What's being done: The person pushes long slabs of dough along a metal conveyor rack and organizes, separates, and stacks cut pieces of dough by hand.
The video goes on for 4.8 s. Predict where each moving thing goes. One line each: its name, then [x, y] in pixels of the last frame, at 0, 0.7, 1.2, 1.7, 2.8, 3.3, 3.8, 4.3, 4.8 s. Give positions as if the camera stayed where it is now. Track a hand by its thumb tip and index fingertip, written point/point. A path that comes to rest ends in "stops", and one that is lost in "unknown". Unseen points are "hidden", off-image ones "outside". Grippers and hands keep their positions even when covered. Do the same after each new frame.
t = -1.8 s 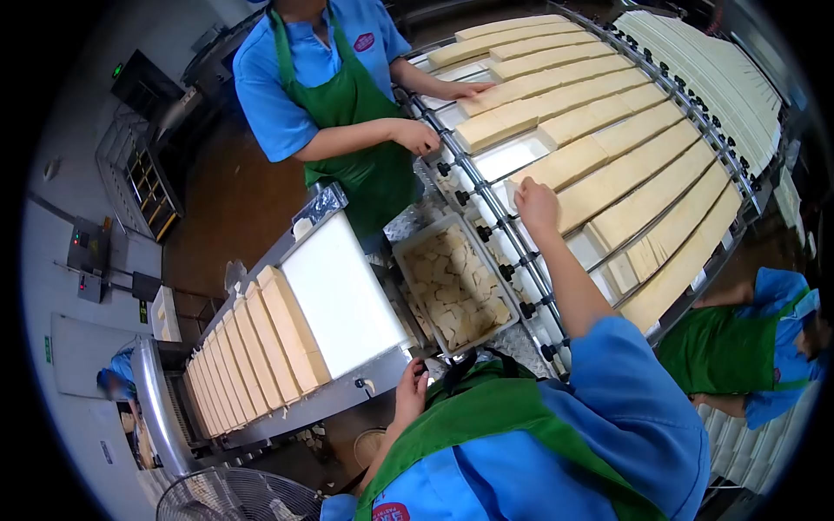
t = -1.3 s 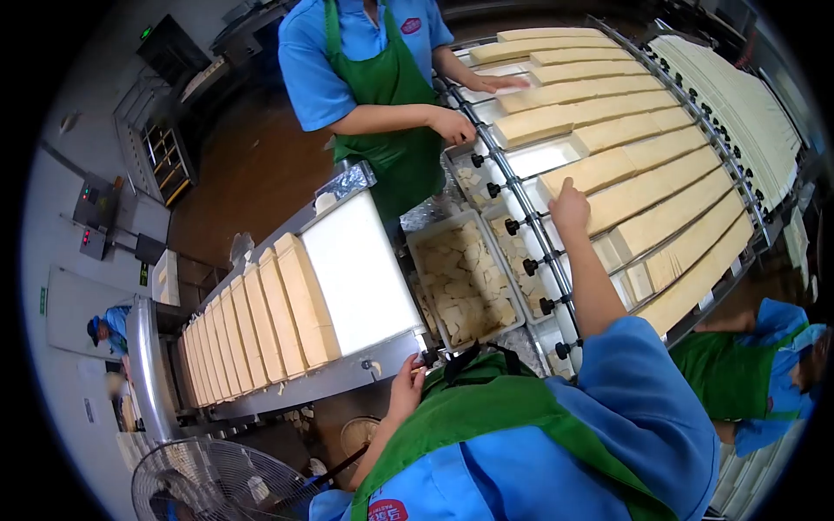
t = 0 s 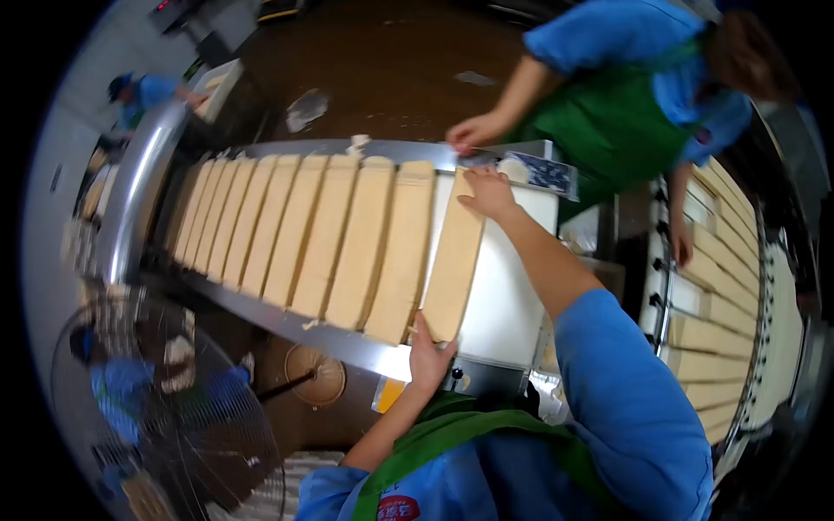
long slab of stacked dough slices: [453, 254] [611, 352] [652, 447] [655, 444] [662, 440] [680, 446] stops
short stack of dough slices: hidden hidden hidden hidden [629, 434] [640, 465] [648, 459] stops
small square dough piece: hidden hidden hidden hidden hidden [613, 473] [626, 460] [608, 375] hidden
left hand: [454, 341]/[415, 312] [517, 363]/[527, 320] [609, 453]/[627, 413] [621, 454]/[634, 424] [611, 440]/[630, 414] [622, 473]/[644, 452] [633, 467]/[646, 443] [589, 387]/[589, 359] [517, 395]/[512, 391]
right hand: [461, 203]/[467, 177] [609, 370]/[641, 332] [665, 425]/[657, 433] [671, 423]/[671, 430] [639, 448]/[659, 435] [650, 469]/[660, 461] [658, 457]/[672, 457] [641, 429]/[669, 424] [606, 415]/[619, 403]

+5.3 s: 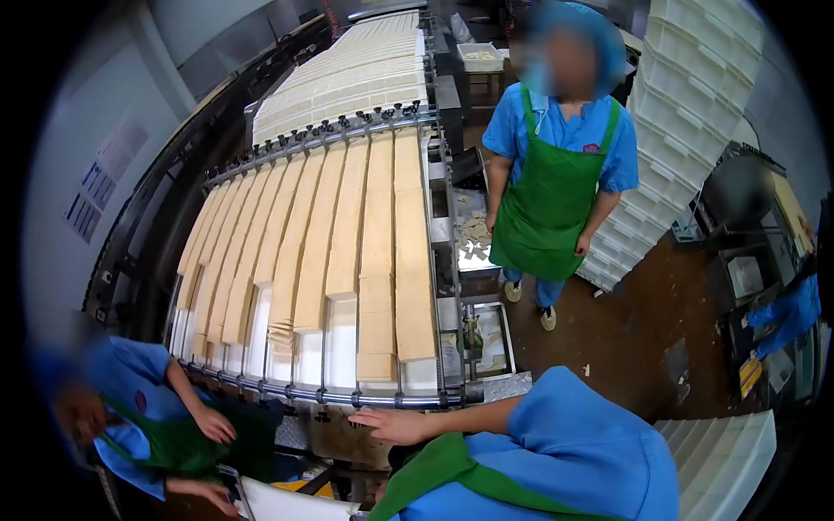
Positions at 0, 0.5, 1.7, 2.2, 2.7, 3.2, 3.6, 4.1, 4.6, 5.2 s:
long slab of stacked dough slices: hidden hidden hidden hidden outside outside outside [272, 484] [315, 410] [332, 353]
left hand: [387, 479]/[382, 480] [259, 444]/[254, 443] [215, 420]/[214, 419] [306, 476]/[306, 479] outside outside outside outside [314, 467]/[279, 464] [326, 412]/[294, 401]
right hand: [386, 443]/[379, 434] [380, 439]/[361, 427] [362, 485]/[345, 479] [349, 499]/[335, 493] [287, 513]/[269, 512] outside [257, 503]/[240, 492] [292, 462]/[254, 440] [321, 350]/[325, 320] [334, 300]/[342, 270]

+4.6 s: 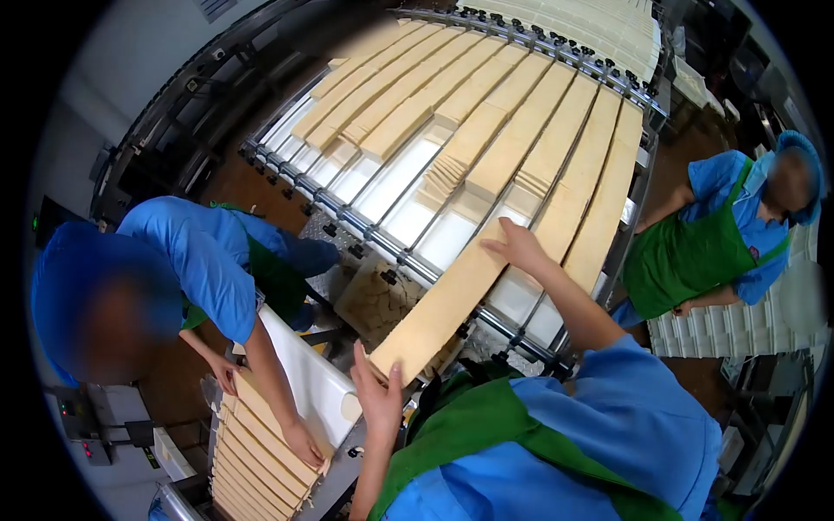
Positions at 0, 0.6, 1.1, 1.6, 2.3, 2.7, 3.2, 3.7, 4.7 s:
long slab of stacked dough slices: [443, 306] [485, 257] [496, 240] stops
long slab of stacked dough slices: hidden hidden hidden hidden hidden [266, 440] [266, 440] [265, 430] [307, 389]
small bunch of dough slices: hidden hidden [451, 295] [444, 219] [471, 184] hidden hidden hidden hidden
left hand: [398, 366]/[355, 342] [451, 313]/[424, 282] [446, 323]/[423, 292] [378, 369]/[344, 353] [361, 429]/[343, 423] [336, 476]/[325, 480] [312, 459]/[297, 470] [314, 457]/[295, 468] [317, 439]/[283, 427]
right hand: [479, 245]/[495, 216] [513, 203]/[538, 182] [451, 314]/[458, 271] [445, 242]/[458, 214] [468, 208]/[474, 176] [409, 315]/[393, 299] [325, 453]/[305, 448] [240, 405]/[225, 393] [326, 382]/[299, 341]

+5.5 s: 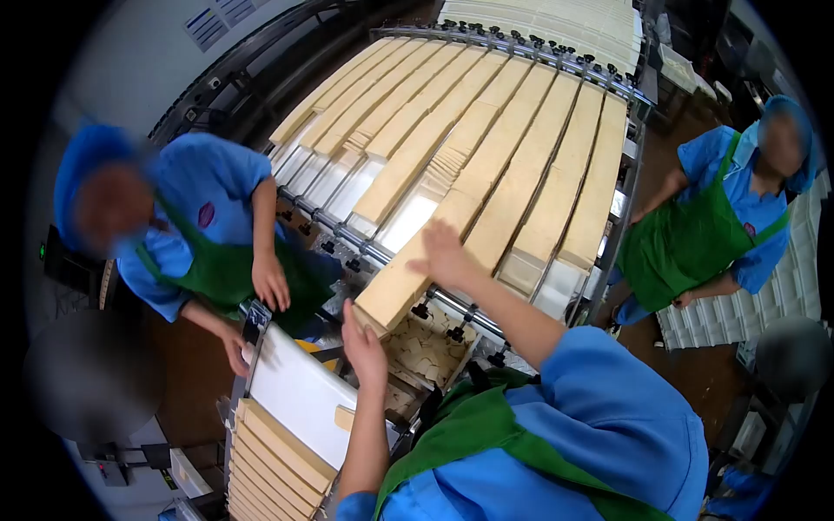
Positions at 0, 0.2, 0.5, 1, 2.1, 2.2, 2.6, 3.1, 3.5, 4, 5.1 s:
long slab of stacked dough slices: [413, 264] [420, 262] [439, 226] [439, 226] [439, 226] [439, 226] [439, 226] [439, 226] [439, 226] [439, 226] hidden
long slab of stacked dough slices: hidden hidden hidden hidden [278, 449] [278, 449] [271, 449] [273, 440] [290, 413] [312, 349] [400, 224]
short stack of dough slices: hidden hidden [476, 301] [564, 319] [463, 354] [463, 354] hidden hidden hidden hidden hidden
small square dough piece: hidden hidden hidden [525, 368] [366, 362] [351, 382] hidden hidden hidden hidden hidden
left hand: [365, 329]/[345, 303] [376, 339]/[351, 314] [421, 359]/[396, 325] [525, 372]/[514, 331] [351, 421]/[333, 417] [336, 459]/[321, 462] [324, 469]/[306, 484] [324, 464]/[305, 473] [330, 463]/[295, 456] [315, 408]/[279, 393] [346, 277]/[327, 260]
right hand: [407, 264]/[428, 229] [394, 294]/[402, 252] [459, 294]/[459, 268] [543, 300]/[558, 293] [373, 367]/[354, 342] [352, 385]/[332, 362] [274, 420]/[255, 406] [253, 415]/[240, 402] [289, 382]/[279, 354] [346, 334]/[323, 286] [445, 174]/[449, 168]

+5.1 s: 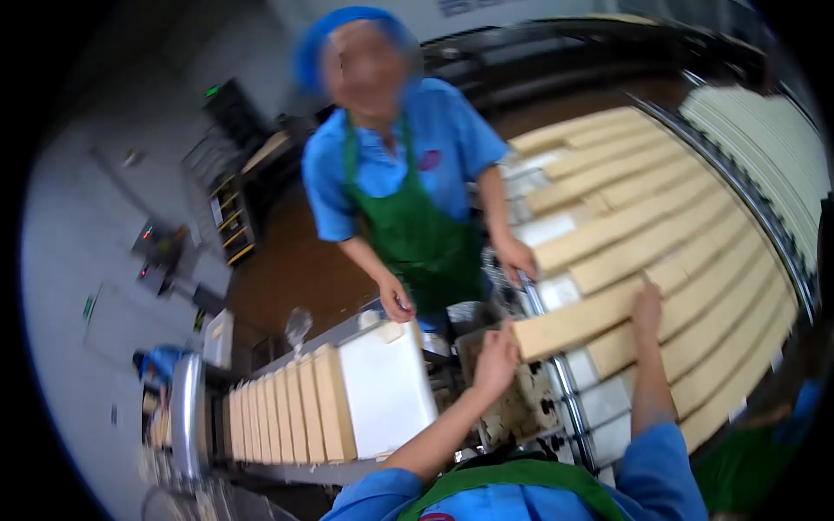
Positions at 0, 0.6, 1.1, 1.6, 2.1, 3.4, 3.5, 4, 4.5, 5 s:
long slab of stacked dough slices: [580, 319] [594, 314] [591, 316] [613, 319] [613, 319] [613, 319] [613, 319] hidden hidden hidden
left hand: [512, 345]/[506, 318] [532, 342]/[519, 310] [522, 359]/[517, 323] [487, 434]/[478, 406] [456, 443]/[460, 437] outside outside [369, 484]/[361, 482] [354, 447]/[340, 445] [359, 448]/[335, 444]
right hand: [639, 295]/[645, 290] [588, 313]/[606, 291] [539, 354]/[565, 316] [605, 407]/[639, 379] [562, 413]/[588, 386] [540, 424]/[550, 399] [542, 424]/[550, 398] [455, 462]/[452, 437] [328, 399]/[314, 383] [327, 363]/[326, 349]

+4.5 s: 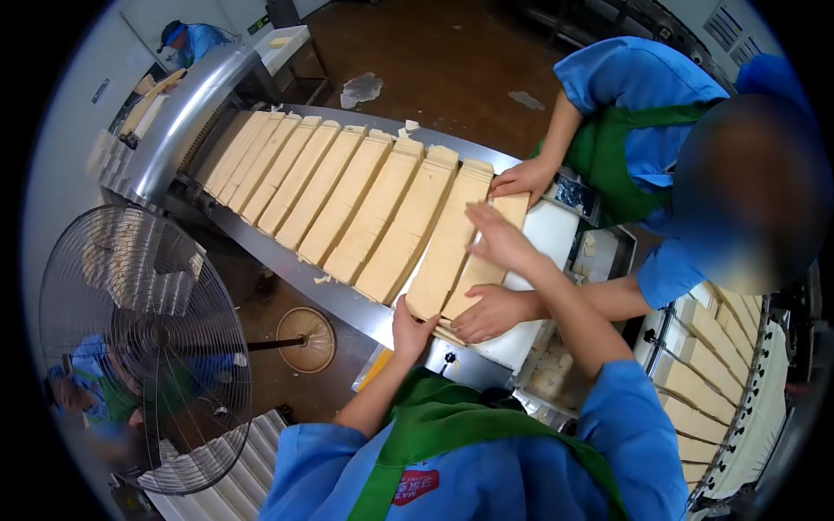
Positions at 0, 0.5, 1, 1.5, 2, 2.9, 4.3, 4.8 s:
long slab of stacked dough slices: [450, 241] [451, 243] [503, 276] [579, 361] [601, 460] [628, 469] [642, 471] [642, 471]
short stack of dough slices: hidden hidden hidden hidden hidden [609, 467] [618, 497] [615, 493]
small square dough piece: hidden hidden hidden hidden hidden hidden [603, 487] [616, 436]
left hand: [437, 316]/[415, 298] [439, 319]/[402, 289] [453, 325]/[431, 281] [510, 365]/[527, 317] [570, 463]/[592, 438] [594, 466]/[623, 451] [600, 490]/[618, 476] [614, 439]/[630, 424]
right hand: [474, 247]/[471, 212] [465, 185]/[475, 168] [547, 253]/[568, 231] [593, 397]/[634, 370] [637, 459]/[635, 464] [609, 472]/[627, 465] [628, 496]/[638, 502] [625, 486]/[637, 491]

